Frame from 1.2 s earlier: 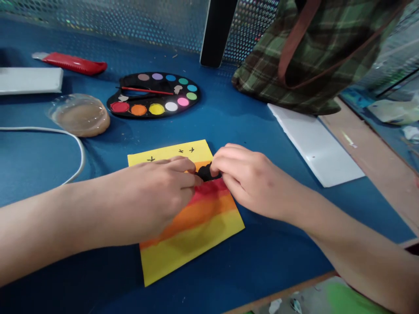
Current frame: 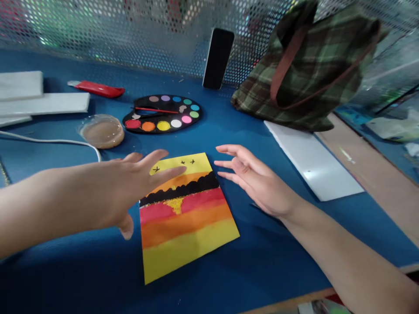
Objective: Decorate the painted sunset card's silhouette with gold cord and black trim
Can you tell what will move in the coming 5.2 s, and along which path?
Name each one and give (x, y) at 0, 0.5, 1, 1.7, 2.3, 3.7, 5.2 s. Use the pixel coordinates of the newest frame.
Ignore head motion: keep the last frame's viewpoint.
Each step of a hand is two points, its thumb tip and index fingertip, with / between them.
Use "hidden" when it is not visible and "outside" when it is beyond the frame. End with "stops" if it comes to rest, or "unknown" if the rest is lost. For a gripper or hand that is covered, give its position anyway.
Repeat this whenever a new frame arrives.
painted sunset card: (185, 212) (199, 176) (205, 140) (203, 142) (199, 139) (205, 165) (203, 197)
left hand: (125, 218)/(180, 170) (151, 171)/(203, 123) (140, 118)/(151, 15) (155, 99)/(172, 97) (148, 93)/(157, 91) (158, 114)/(161, 107) (164, 187)/(197, 192)
right hand: (228, 158)/(216, 151) (268, 141)/(254, 124) (290, 162)/(302, 108) (300, 150)/(301, 91) (269, 133)/(249, 145) (253, 145)/(243, 161) (213, 189)/(203, 191)

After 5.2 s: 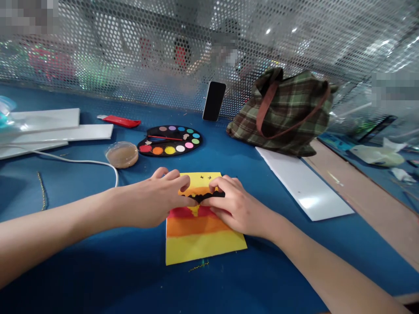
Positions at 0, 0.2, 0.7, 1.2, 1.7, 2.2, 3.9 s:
left hand: (169, 202)/(197, 207) (170, 201)/(197, 207) (173, 204)/(195, 210) (179, 204)/(191, 214) (178, 206)/(192, 212) (178, 207)/(189, 214) (173, 168)/(184, 152)
right hand: (210, 204)/(202, 207) (210, 205)/(202, 208) (212, 203)/(203, 208) (213, 203)/(204, 208) (216, 199)/(208, 207) (215, 200)/(206, 208) (213, 111)/(217, 109)

